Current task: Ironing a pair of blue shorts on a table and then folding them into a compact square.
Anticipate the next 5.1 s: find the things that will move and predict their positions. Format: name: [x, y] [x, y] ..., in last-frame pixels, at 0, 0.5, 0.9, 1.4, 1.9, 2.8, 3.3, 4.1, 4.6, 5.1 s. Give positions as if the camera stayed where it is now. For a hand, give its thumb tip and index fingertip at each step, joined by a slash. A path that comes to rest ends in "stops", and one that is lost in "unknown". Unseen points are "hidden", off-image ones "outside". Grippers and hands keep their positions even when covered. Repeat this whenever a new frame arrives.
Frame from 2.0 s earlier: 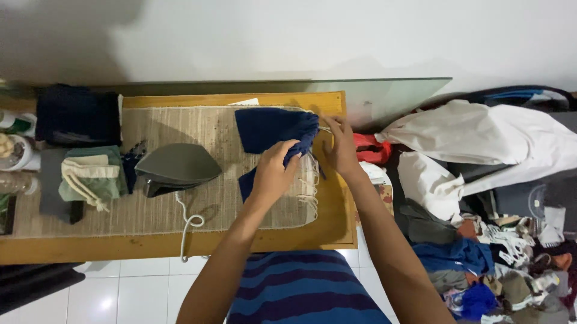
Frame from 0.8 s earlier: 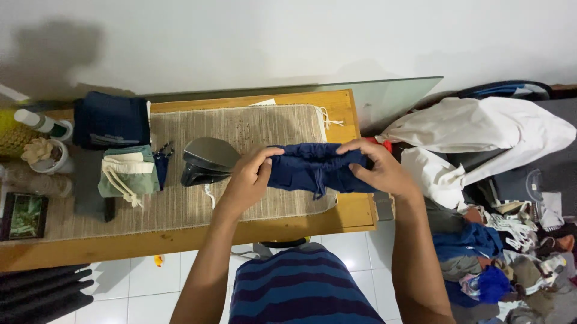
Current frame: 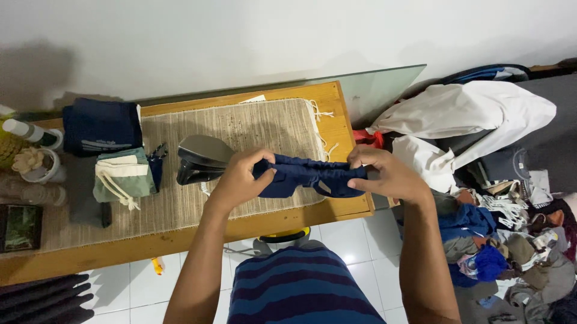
navy blue shorts: [308, 176] [318, 184] [315, 176] [313, 173] [320, 177] [320, 178] [322, 178] [319, 176] [315, 170] [315, 171]
left hand: [274, 171]/[270, 163] [274, 163]/[280, 161] [281, 179]/[273, 169] [276, 172]/[279, 156] [295, 193]/[298, 164] [291, 172]/[295, 170] [287, 175]/[295, 158] [299, 190]/[309, 183] [302, 189]/[314, 179] [304, 187]/[316, 177]
right hand: [349, 187]/[355, 175] [350, 197]/[365, 184] [345, 188]/[357, 175] [342, 176]/[352, 167] [336, 181]/[330, 165] [330, 181]/[320, 164] [330, 174]/[324, 162] [336, 167]/[323, 156] [329, 163]/[313, 152] [315, 191]/[313, 167]

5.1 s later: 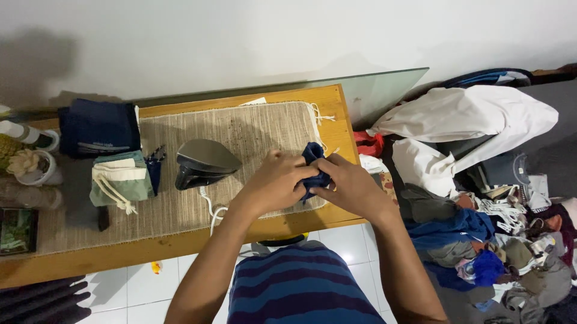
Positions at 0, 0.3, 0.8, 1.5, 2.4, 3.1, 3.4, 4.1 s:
navy blue shorts: [314, 171] [313, 165] [318, 166] [326, 181] [322, 168] [325, 167] [328, 168] [339, 176]
left hand: [303, 187]/[315, 177] [306, 181]/[312, 155] [309, 178]/[309, 158] [323, 189]/[317, 173] [318, 180]/[317, 161] [305, 182]/[293, 160] [302, 189]/[297, 173] [306, 199]/[304, 190]
right hand: [314, 191]/[313, 167] [323, 179]/[328, 162] [336, 179]/[341, 161] [351, 185]/[348, 171] [326, 186]/[329, 147] [342, 171]/[336, 141] [348, 170]/[342, 141] [363, 180]/[352, 148]

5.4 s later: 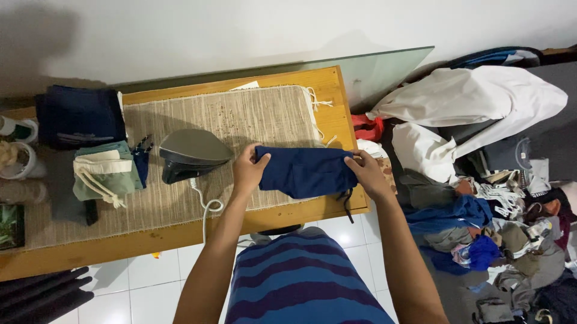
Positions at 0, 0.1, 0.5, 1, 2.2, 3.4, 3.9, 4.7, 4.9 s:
left hand: [268, 155]/[260, 145] [269, 155]/[257, 142] [272, 173]/[257, 161] [265, 182]/[261, 177] [272, 177]/[267, 172] [296, 170]/[294, 149] [293, 167]/[287, 146] [317, 183]/[321, 170] [316, 183]/[320, 168]
right hand: [347, 158]/[346, 154] [346, 160]/[346, 154] [342, 163]/[350, 155] [345, 164]/[354, 156] [350, 178]/[355, 173] [308, 178]/[311, 158] [319, 173]/[319, 154] [339, 193]/[355, 179] [342, 198]/[355, 179]

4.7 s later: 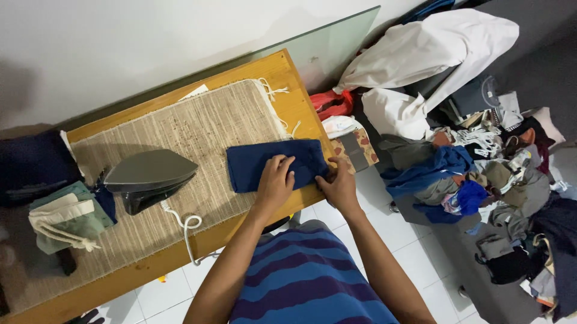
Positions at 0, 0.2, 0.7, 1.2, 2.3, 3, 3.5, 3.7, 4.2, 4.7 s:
left hand: [293, 173]/[294, 158] [292, 173]/[292, 157] [290, 174]/[292, 160] [308, 176]/[308, 167] [296, 179]/[293, 168] [293, 178]/[292, 172] [293, 175]/[292, 170] [293, 175]/[291, 171] [288, 176]/[290, 167] [286, 175]/[287, 174]
right hand: [317, 177]/[330, 159] [323, 181]/[331, 160] [335, 181]/[333, 175] [309, 165]/[302, 171] [307, 165]/[305, 158] [304, 168]/[297, 165] [305, 175]/[297, 168] [304, 177]/[299, 173] [298, 168]/[298, 163] [302, 175]/[297, 173]

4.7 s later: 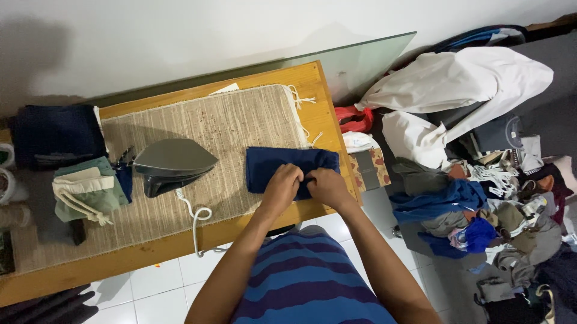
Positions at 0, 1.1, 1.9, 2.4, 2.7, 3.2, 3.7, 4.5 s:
navy blue shorts: [292, 169] [293, 168] [291, 169] [291, 169] [292, 168] [291, 167] [293, 168] [275, 168]
left hand: [297, 179]/[298, 178] [302, 185]/[304, 176] [300, 179]/[300, 174] [300, 177]/[300, 174] [302, 178]/[300, 173] [305, 183]/[306, 173] [303, 183]/[304, 170] [266, 169]/[258, 158]
right hand: [312, 181]/[308, 178] [312, 176]/[310, 174] [315, 176]/[310, 174] [313, 180]/[309, 176] [311, 180]/[309, 176] [335, 167]/[345, 156] [326, 170]/[340, 157] [279, 193]/[275, 165]

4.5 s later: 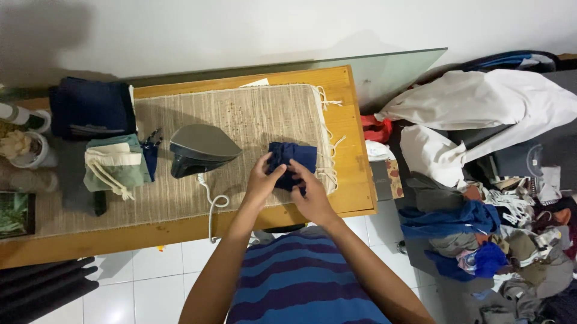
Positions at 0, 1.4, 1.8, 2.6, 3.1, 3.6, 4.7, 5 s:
navy blue shorts: [292, 165] [291, 165] [295, 164] [290, 167] [288, 166] [285, 168] [297, 179] [259, 200]
left hand: [283, 165]/[275, 154] [310, 139]/[306, 139] [289, 141]/[284, 136] [280, 159]/[269, 157] [278, 163]/[257, 151] [276, 177]/[256, 163] [277, 175]/[275, 161] [245, 189]/[245, 178]
right hand: [295, 189]/[293, 161] [300, 200]/[305, 196] [302, 192]/[310, 190] [305, 165]/[315, 162] [305, 157]/[316, 145] [294, 157]/[293, 154] [333, 165]/[309, 151] [273, 196]/[273, 158]

